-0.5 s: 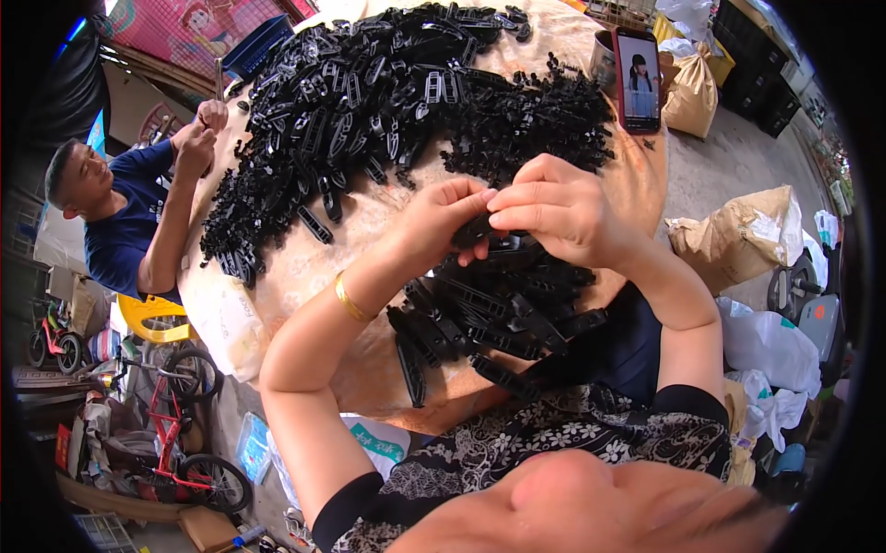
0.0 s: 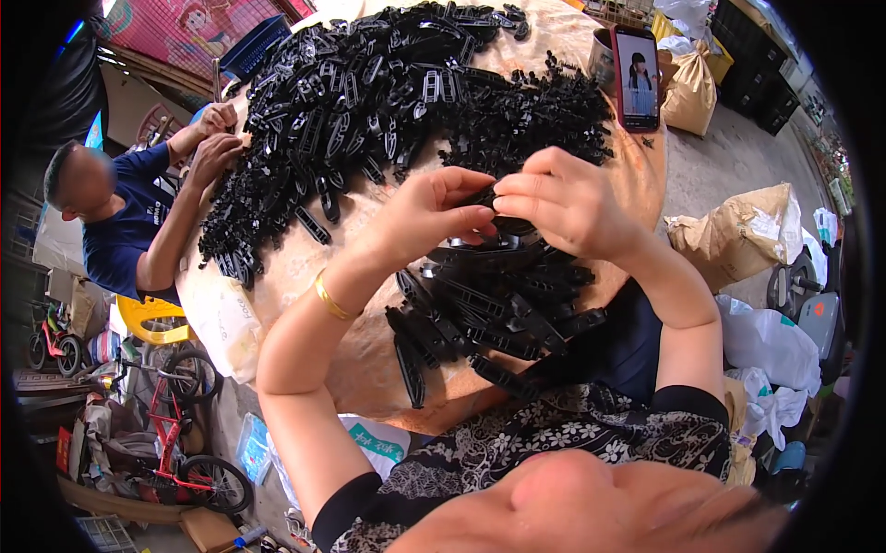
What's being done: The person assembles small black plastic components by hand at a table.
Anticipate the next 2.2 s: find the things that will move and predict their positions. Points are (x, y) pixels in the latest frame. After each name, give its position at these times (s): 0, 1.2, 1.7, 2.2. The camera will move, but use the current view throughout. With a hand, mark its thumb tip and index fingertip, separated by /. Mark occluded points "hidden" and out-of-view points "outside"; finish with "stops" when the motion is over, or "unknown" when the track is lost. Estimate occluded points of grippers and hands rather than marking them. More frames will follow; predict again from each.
long black plastic hair clip: hidden (450, 70) (448, 152) (469, 179)
left hand: (491, 212)/(496, 190) (460, 168)/(444, 135) (461, 168)/(469, 152) (457, 171)/(464, 146)
right hand: (520, 213)/(508, 195) (454, 78)/(445, 68) (512, 190)/(512, 162) (527, 172)/(522, 167)

